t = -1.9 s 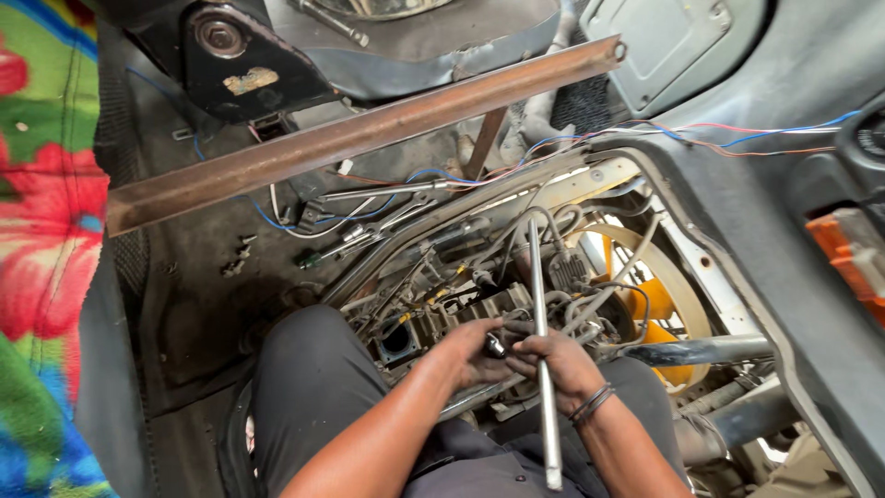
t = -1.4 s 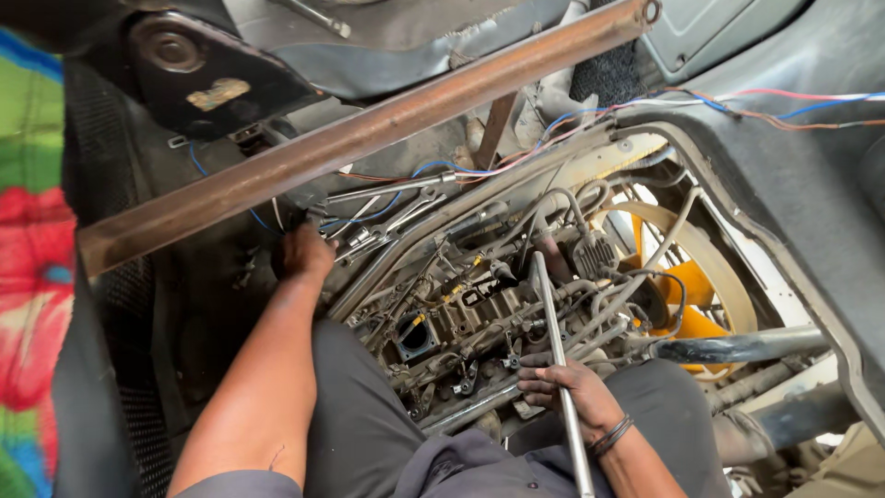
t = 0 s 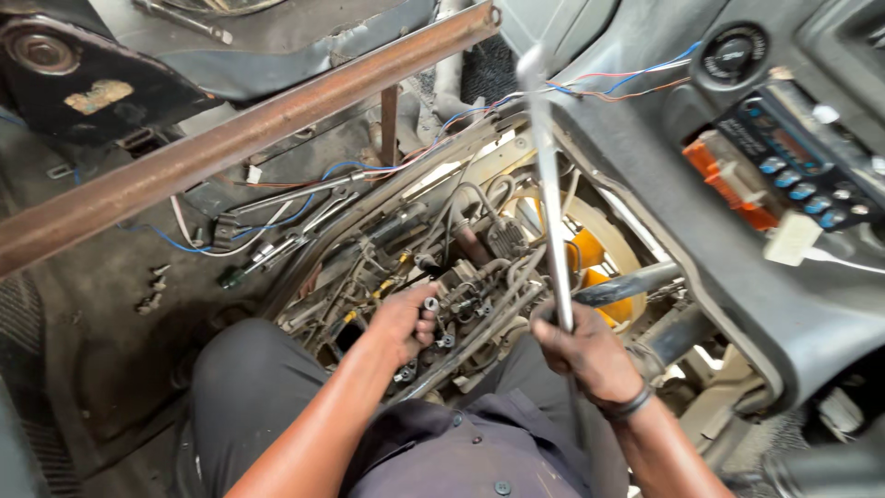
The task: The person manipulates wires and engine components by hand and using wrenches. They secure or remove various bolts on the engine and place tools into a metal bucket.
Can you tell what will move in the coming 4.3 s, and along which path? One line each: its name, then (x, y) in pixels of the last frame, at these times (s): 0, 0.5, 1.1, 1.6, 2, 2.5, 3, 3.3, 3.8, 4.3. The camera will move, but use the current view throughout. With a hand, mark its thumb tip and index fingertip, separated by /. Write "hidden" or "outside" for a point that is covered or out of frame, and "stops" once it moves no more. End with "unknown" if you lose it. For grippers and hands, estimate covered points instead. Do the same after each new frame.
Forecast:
long L-shaped steel socket bar: (557, 263) (668, 254) (665, 227) (642, 212) (573, 291) (393, 314) (384, 300) (395, 298) (413, 306) (397, 315)
steel socket wrench with extension: (297, 192) (297, 192) (297, 192) (297, 192) (297, 192) (297, 192) (358, 173) (378, 241) (373, 284) (365, 267)
left hand: (431, 284)/(430, 297) (472, 313)/(454, 322) (512, 350)/(499, 346) (498, 363)/(484, 330) (300, 213)/(294, 200) (296, 205)/(291, 189) (317, 212)/(308, 209) (350, 276)/(344, 276) (369, 292)/(374, 297) (358, 281)/(360, 283)
right hand: (537, 328)/(533, 331) (609, 258)/(568, 277) (598, 244)/(558, 270) (547, 246)/(523, 270) (551, 336)/(564, 357) (425, 350)/(428, 347) (401, 322)/(401, 322) (400, 315)/(403, 315) (406, 308)/(402, 296) (401, 321)/(403, 316)

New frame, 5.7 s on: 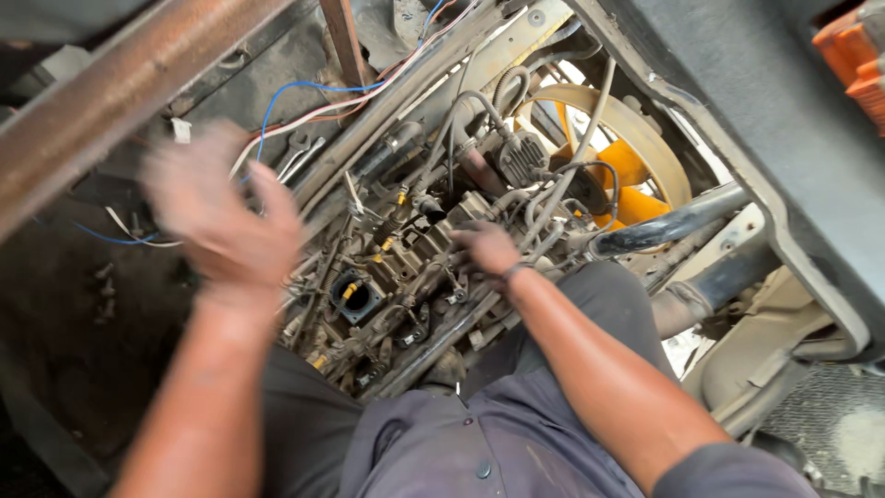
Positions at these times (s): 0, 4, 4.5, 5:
right hand: (453, 233)/(449, 233) (521, 234)/(532, 231) (452, 265)/(462, 243) (536, 190)/(544, 182)

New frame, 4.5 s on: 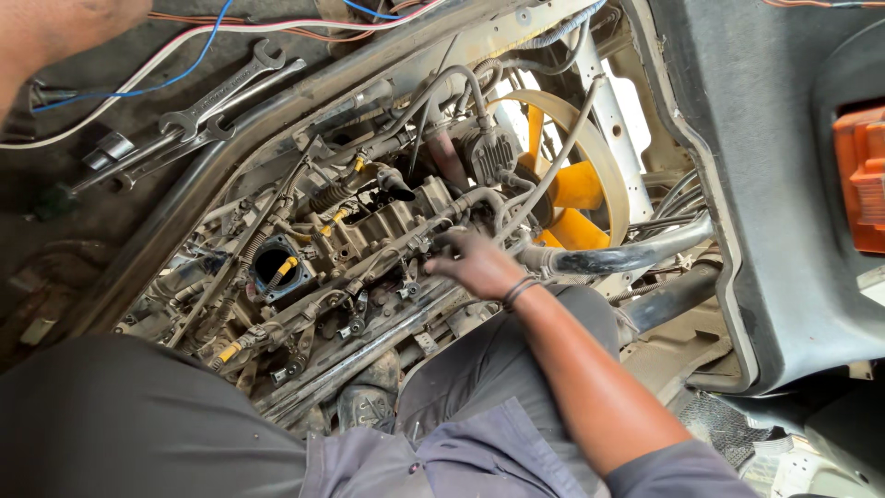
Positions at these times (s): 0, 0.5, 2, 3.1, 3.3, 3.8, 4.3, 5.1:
right hand: (435, 266)/(446, 240) (545, 201)/(552, 194) unknown

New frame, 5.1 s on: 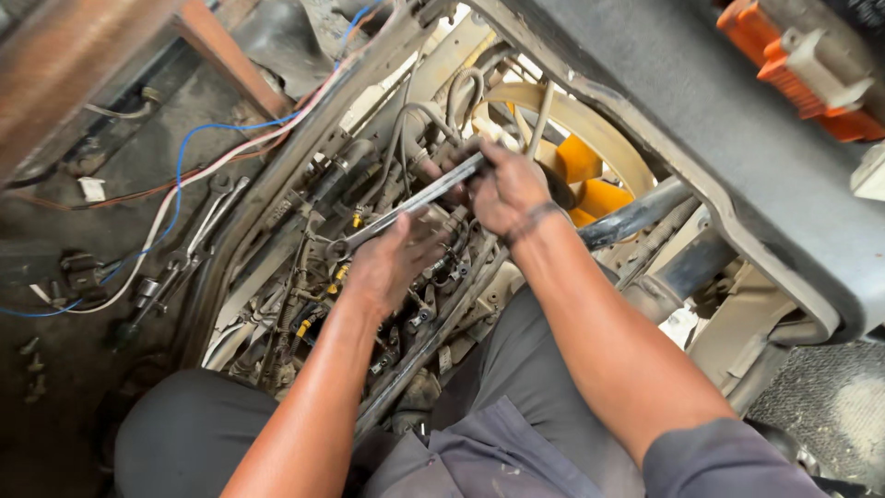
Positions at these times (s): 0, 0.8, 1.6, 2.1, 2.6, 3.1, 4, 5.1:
long double-ended ring spanner: (415, 202) (442, 190) (448, 191) (439, 189) (436, 190) (416, 188) hidden (424, 236)
left hand: (401, 220)/(424, 219) (430, 281)/(405, 253) (434, 255)/(411, 243) (435, 258)/(412, 245) (435, 257)/(411, 247) (435, 257)/(410, 249) (437, 267)/(409, 243) (426, 260)/(413, 245)
right hand: (489, 139)/(471, 148) (444, 132)/(444, 148) (449, 136)/(451, 153) (430, 133)/(434, 147) (426, 139)/(428, 149) (389, 145)/(391, 152) (418, 128)/(418, 124) (429, 226)/(435, 221)

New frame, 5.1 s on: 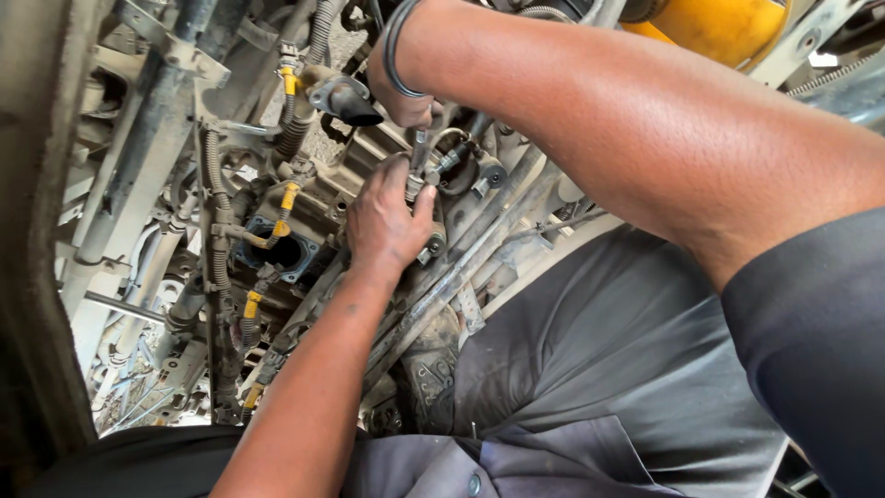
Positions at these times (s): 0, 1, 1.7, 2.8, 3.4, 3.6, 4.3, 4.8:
long double-ended ring spanner: (420, 138) (410, 26) (404, 45) (328, 83) (337, 82) (341, 103) (405, 47) (459, 45)
left hand: (431, 189)/(404, 157) (436, 183)/(398, 155) (435, 188)/(392, 170) (441, 183)/(404, 172) (443, 181)/(409, 174) (443, 178)/(409, 169) (441, 180)/(407, 151) (442, 185)/(404, 155)
right hand: (427, 116)/(436, 103) (424, 140)/(430, 96) unknown

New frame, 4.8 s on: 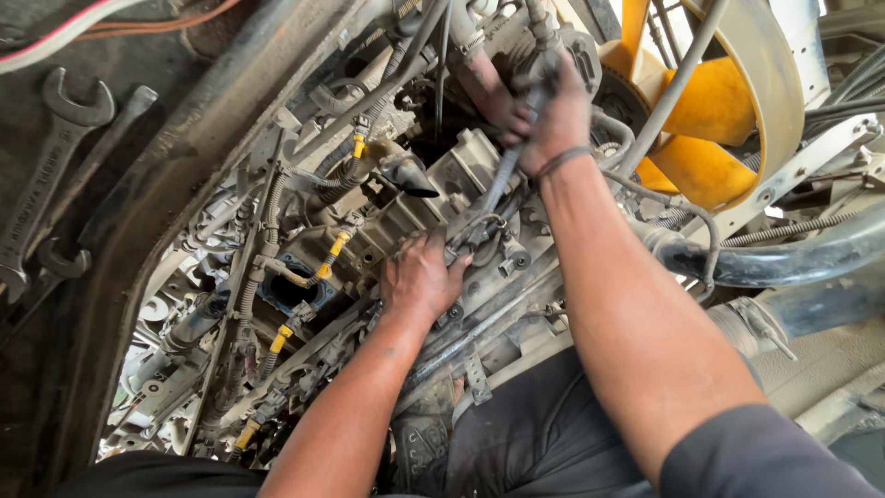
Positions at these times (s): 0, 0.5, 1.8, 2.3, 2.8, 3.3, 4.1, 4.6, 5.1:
long double-ended ring spanner: (510, 159) (392, 175) (327, 231) (255, 235) (233, 244) (242, 239) (252, 234) stops
left hand: (469, 263)/(439, 230) (470, 264)/(440, 249) (366, 197)/(374, 217) (229, 209)/(200, 202) (218, 192)/(192, 188) (225, 185)/(199, 172) (221, 184)/(201, 166) (229, 189)/(198, 172) (231, 184)/(199, 173)
right hand: (560, 53)/(525, 88) (330, 99)/(332, 116) (449, 153)/(448, 168) (461, 265)/(466, 263) (456, 262)/(470, 250) stops

